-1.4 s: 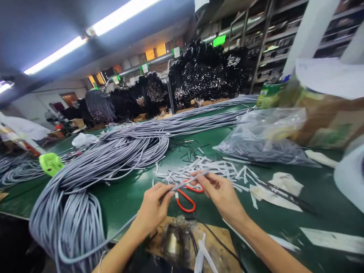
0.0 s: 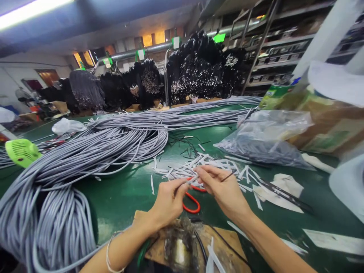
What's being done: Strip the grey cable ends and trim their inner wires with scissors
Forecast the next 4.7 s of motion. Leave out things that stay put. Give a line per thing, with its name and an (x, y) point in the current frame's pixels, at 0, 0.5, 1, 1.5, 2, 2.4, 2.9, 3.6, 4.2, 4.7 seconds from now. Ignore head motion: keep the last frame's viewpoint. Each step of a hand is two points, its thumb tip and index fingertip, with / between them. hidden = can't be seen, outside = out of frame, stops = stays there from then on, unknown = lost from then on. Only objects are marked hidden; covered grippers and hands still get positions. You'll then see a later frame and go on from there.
grey cable: (181, 184) (181, 186) (177, 182) (180, 184) (181, 187) (180, 187) (176, 184) (177, 186) (171, 180) (178, 184)
thin black sleeve tube: (226, 177) (218, 181) hidden hidden hidden hidden hidden hidden hidden hidden
left hand: (186, 184)/(192, 190) (188, 185)/(196, 191) (182, 180)/(187, 172) (184, 184)/(189, 175) (184, 186)/(188, 177) (182, 184)/(186, 179) (182, 180)/(184, 182) (184, 184)/(185, 183) (178, 174)/(181, 184) (185, 182)/(188, 189)
right hand: (194, 168)/(193, 171) (189, 176)/(191, 182) (196, 179)/(192, 184) (193, 179)/(193, 189) (193, 182)/(191, 191) (190, 190)/(189, 199) (194, 178)/(194, 184) (194, 180)/(193, 188) stops

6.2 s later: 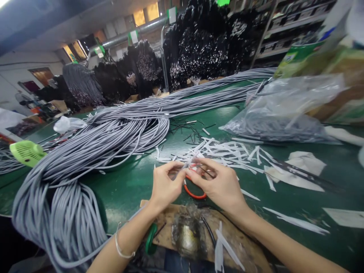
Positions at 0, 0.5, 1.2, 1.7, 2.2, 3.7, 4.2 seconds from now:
grey cable: (180, 169) (179, 169) (181, 172) (184, 174) (172, 168) (177, 165) (175, 167)
left hand: (187, 169)/(188, 168) (188, 167)/(189, 167) (187, 170)/(192, 168) (191, 171)/(194, 169) (180, 163)/(187, 169) (183, 159)/(185, 172) (184, 164)/(186, 164)
right hand: (190, 169)/(191, 164) (201, 171)/(196, 172) (201, 166)/(200, 172) (206, 159)/(205, 173) (245, 129)/(239, 145) (192, 165)/(193, 170) (192, 169)/(190, 179)

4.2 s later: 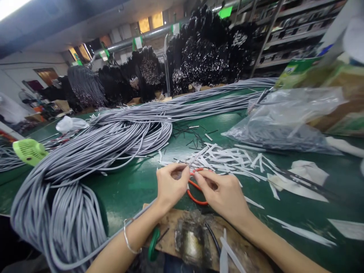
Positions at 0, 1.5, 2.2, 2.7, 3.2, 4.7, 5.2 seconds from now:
grey cable: (180, 171) (183, 171) (183, 174) (191, 184) (188, 184) (191, 183) (190, 180)
thin black sleeve tube: hidden (222, 164) (218, 162) (216, 161) (219, 165) (215, 169) (213, 170)
left hand: (189, 168)/(191, 169) (189, 165)/(193, 174) (194, 169)/(192, 180) (201, 173)/(207, 191) (197, 167)/(197, 179) (199, 183)/(206, 185) (194, 181)/(202, 181)
right hand: (197, 173)/(195, 184) (206, 166)/(206, 173) (198, 170)/(197, 183) (208, 163)/(206, 170) (206, 167)/(200, 177) (204, 171)/(218, 186) (203, 172)/(219, 188)

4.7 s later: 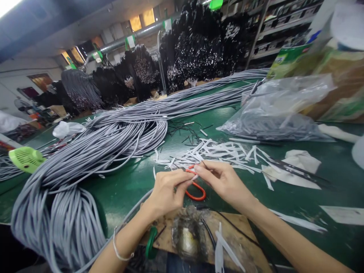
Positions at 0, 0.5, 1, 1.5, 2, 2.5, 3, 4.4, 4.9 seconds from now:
grey cable: (183, 180) (182, 177) (180, 178) (175, 173) (178, 174) (185, 187) (186, 183) (177, 167) (166, 171)
thin black sleeve tube: (205, 165) (203, 166) (200, 165) hidden hidden hidden (213, 166) hidden hidden
left hand: (190, 179)/(198, 181) (185, 178)/(194, 177) (185, 175)/(190, 175) (180, 165)/(188, 169) (185, 168)/(196, 165) (195, 178)/(202, 172) (191, 182)/(196, 184) (180, 164)/(184, 162) (175, 166)/(169, 171)
right hand: (194, 167)/(209, 182) (192, 169)/(209, 183) (190, 167)/(202, 182) (193, 167)/(192, 181) (188, 173)/(195, 191) (229, 145)/(234, 167) (197, 170)/(207, 181) (200, 186)/(211, 196) (201, 179)/(195, 178)

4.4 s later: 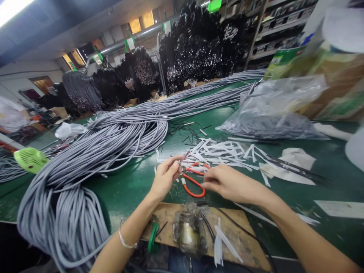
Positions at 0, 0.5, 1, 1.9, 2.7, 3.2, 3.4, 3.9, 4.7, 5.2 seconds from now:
red-handled scissors: (193, 180) (195, 181) (206, 174) (202, 180) (201, 162) (206, 159) (206, 159) (206, 159) (201, 167) (205, 167)
grey cable: (178, 165) (167, 168) (158, 165) (172, 175) (168, 163) (181, 175) (180, 173) (173, 177) (165, 164) (165, 165)
thin black sleeve tube: hidden hidden hidden hidden hidden (199, 166) (197, 165) (179, 160) (172, 151) (175, 150)
left hand: (181, 161)/(185, 160) (176, 164)/(171, 169) (165, 161)/(165, 172) (177, 169)/(182, 182) (175, 159)/(177, 161) (193, 177)/(194, 163) (190, 171)/(192, 164) (179, 161)/(181, 167) (170, 163)/(170, 151) (169, 162)/(174, 161)
right hand: (200, 183)/(211, 192) (201, 177)/(195, 176) (201, 166)/(204, 163) (191, 171)/(207, 178) (201, 170)/(197, 174) (190, 164)/(198, 177) (190, 165)/(198, 178) (188, 168)/(198, 180) (208, 169)/(208, 168) (192, 162)/(203, 167)

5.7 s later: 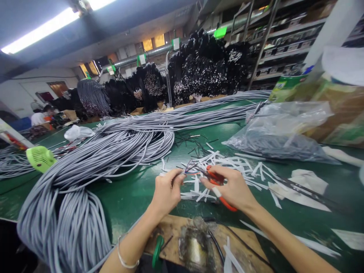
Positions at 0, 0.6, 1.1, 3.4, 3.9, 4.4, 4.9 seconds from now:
red-handled scissors: (214, 182) (216, 182) (209, 186) (270, 200) stops
grey cable: hidden hidden hidden hidden hidden (130, 186) (215, 168)
right hand: (201, 177)/(212, 183) (202, 175)/(217, 182) (200, 181)/(210, 186) (218, 198)/(212, 205) (214, 190)/(215, 190) (209, 176)/(205, 184) (233, 164)/(222, 165)

